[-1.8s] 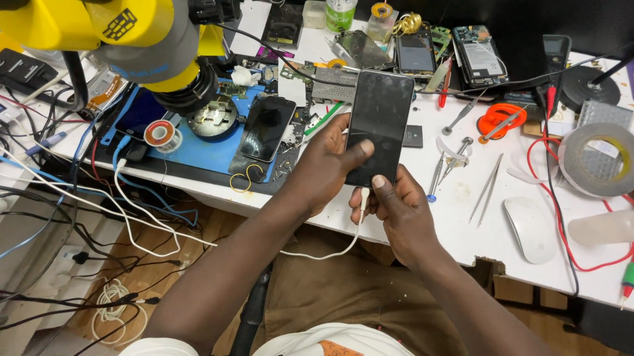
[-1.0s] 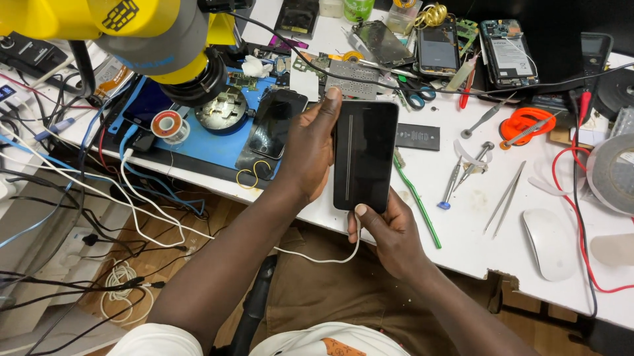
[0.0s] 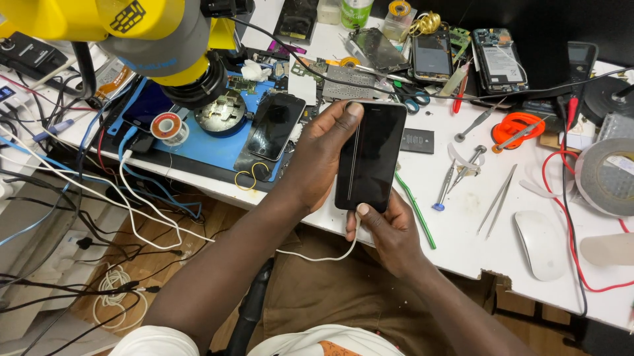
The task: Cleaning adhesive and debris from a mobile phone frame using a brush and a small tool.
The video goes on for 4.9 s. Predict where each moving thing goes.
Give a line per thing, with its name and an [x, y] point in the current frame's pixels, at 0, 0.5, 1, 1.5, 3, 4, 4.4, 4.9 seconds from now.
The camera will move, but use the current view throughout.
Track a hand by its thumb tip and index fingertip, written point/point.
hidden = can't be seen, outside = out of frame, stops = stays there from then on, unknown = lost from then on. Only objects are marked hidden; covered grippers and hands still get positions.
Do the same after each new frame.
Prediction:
gray iPhone with black screen: [371, 155] [379, 146] [335, 153] [345, 149] [377, 135] [402, 189] [404, 194] [402, 187]
white charging cable: [312, 259] [318, 265] [301, 281] [306, 279] [314, 283] stops
silver precision screwdriver: [466, 169] [466, 169] [466, 169] [466, 169] [466, 169] [475, 164] [469, 161] [498, 188]
left hand: [359, 108]/[372, 102] [380, 131]/[382, 109] [283, 102]/[383, 93] [333, 110]/[365, 97] [368, 128]/[358, 102] [410, 212]/[406, 164] [404, 219]/[412, 173] [404, 212]/[408, 167]
right hand: [361, 207]/[354, 200] [370, 209]/[364, 205] [332, 250]/[343, 232] [346, 242]/[359, 230] [410, 194]/[404, 191] [480, 183]/[476, 182] [473, 174]/[479, 155] [514, 202]/[516, 168]

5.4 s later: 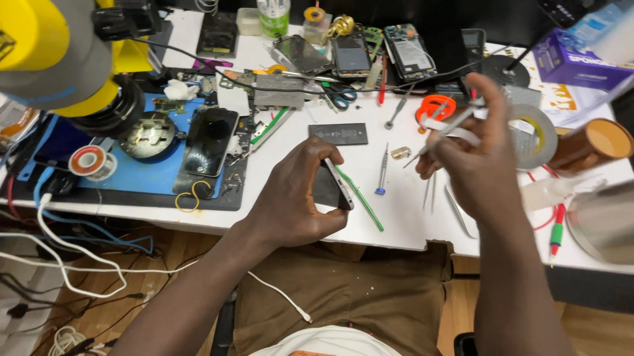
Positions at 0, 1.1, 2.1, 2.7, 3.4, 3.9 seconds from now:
silver precision screwdriver: [444, 132] [409, 158] [397, 185] stops
dark gray precision screwdriver: [399, 107] [399, 107] [443, 123] [413, 173] stops
right hand: [437, 141]/[470, 80] [406, 169]/[409, 142] [427, 116]/[425, 110] [381, 186]/[411, 160] [381, 184]/[410, 156] [375, 184]/[450, 115]

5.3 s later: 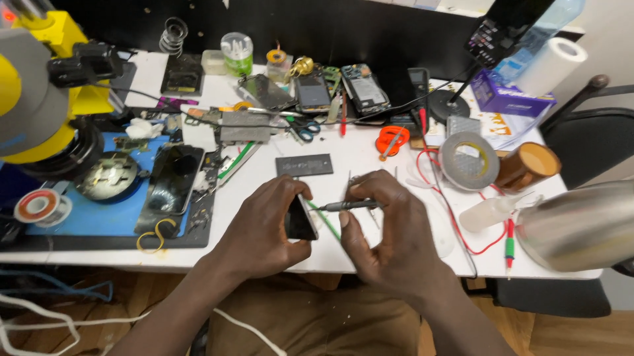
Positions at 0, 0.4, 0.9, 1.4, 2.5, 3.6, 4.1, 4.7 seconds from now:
gray iPhone with black screen: [301, 218] [297, 217] [297, 216] [297, 215] [260, 218] [258, 186] [277, 191] [299, 250]
dark gray precision screwdriver: [352, 205] [330, 208] [329, 207] [334, 197] [313, 214] [353, 175] [363, 172] [356, 184]
left hand: [302, 244]/[306, 200] [297, 243]/[301, 200] [296, 241]/[300, 198] [297, 240]/[302, 196] [282, 237]/[311, 180] [294, 190]/[246, 159] [296, 195]/[263, 171] [311, 248]/[322, 232]
right hand: [347, 213]/[360, 195] [345, 210]/[363, 188] [325, 215]/[359, 184] [325, 209]/[373, 146] [325, 212]/[316, 211] [363, 184]/[367, 173] [372, 181]/[372, 173] [375, 190]/[372, 182]

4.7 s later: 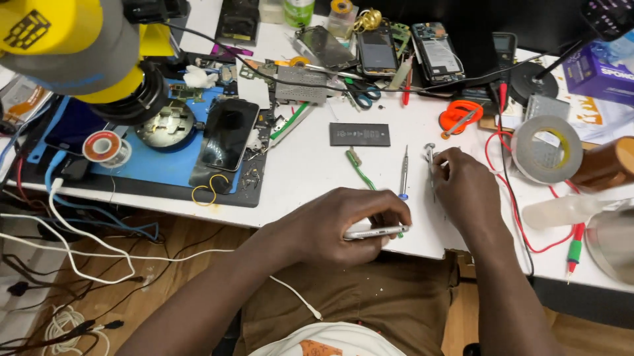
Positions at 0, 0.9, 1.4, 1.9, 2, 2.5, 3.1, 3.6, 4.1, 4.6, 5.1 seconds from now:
gray iPhone with black screen: [374, 232] [354, 185] [350, 183] [348, 184] [348, 186] [380, 194] [373, 192] [346, 180] [340, 181] stops
dark gray precision screwdriver: [431, 166] [399, 158] stops
small metal razor blade: [437, 159] [437, 159] [433, 202] [407, 254] [417, 247] [423, 186] [427, 183] [384, 182] [343, 181] [340, 180] [339, 177]
left hand: [389, 232]/[403, 217] [376, 186]/[387, 176] [374, 188]/[383, 174] [355, 193]/[380, 181] [359, 196]/[382, 184] [403, 205]/[419, 180] [395, 198]/[416, 178] [336, 175]/[384, 160] [315, 173]/[385, 162] [316, 176]/[384, 168] [330, 190]/[382, 176]
right hand: [440, 173]/[437, 163] [458, 160]/[458, 145] [434, 207]/[430, 199] [425, 260]/[408, 249] [431, 252]/[416, 242] [421, 190]/[427, 171] [439, 184]/[448, 168] [401, 156]/[404, 154] [359, 170]/[357, 181] stops

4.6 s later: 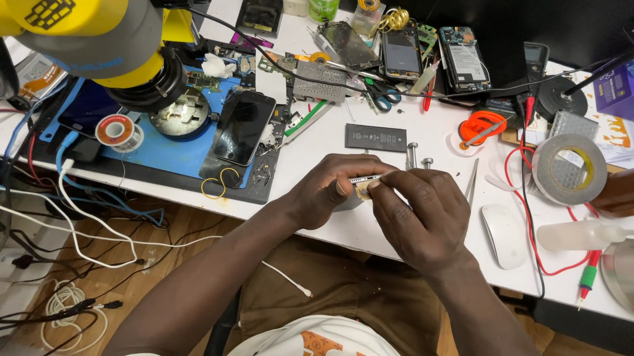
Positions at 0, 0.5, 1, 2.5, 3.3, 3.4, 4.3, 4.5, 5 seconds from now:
gray iPhone with black screen: [357, 188] [355, 187] [357, 186] [348, 189] [370, 190] [373, 192] [351, 172] stops
small metal razor blade: [365, 190] [363, 186] [366, 188] [351, 170] [364, 159] [374, 148] [379, 155] [375, 158] [370, 161]
left hand: [336, 181]/[404, 176] [349, 197]/[400, 184] [348, 196]/[401, 183] [379, 202]/[334, 160] [393, 195]/[361, 174] [395, 193]/[361, 174] [341, 155]/[332, 155] stops
right hand: [379, 175]/[374, 187] [377, 179]/[373, 188] [377, 180]/[373, 189] [367, 179]/[363, 179] [377, 167]/[371, 167] [384, 160]/[379, 159] [381, 161]/[379, 167] [377, 165]/[376, 169] [371, 167]/[372, 172]

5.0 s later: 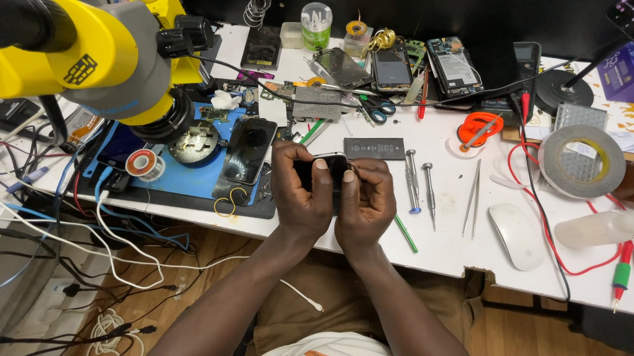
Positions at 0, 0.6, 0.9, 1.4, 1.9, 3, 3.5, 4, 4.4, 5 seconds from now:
gray iPhone with black screen: [328, 176] [323, 176] [323, 175] [326, 175] [324, 175] [321, 184] [312, 185] [302, 179] stops
small metal razor blade: [351, 168] [346, 170] [348, 168] [350, 170] [347, 171] [344, 164] [337, 166] [331, 188] [331, 188] [331, 181]
left hand: [315, 163]/[308, 164] [318, 162]/[310, 169] [317, 161]/[309, 167] [320, 159]/[311, 165] [319, 158]/[310, 166] [326, 165]/[307, 165] [322, 155]/[300, 165] [305, 148]/[289, 161] [305, 148]/[289, 161] [298, 148]/[283, 160]
right hand: [350, 173]/[353, 178] [346, 171]/[349, 173] [350, 171]/[351, 175] [348, 174]/[352, 178] [348, 173]/[350, 175] [343, 171]/[347, 174] [336, 173]/[335, 174] [334, 189]/[333, 188] [333, 189]/[334, 194] [332, 188]/[334, 188]

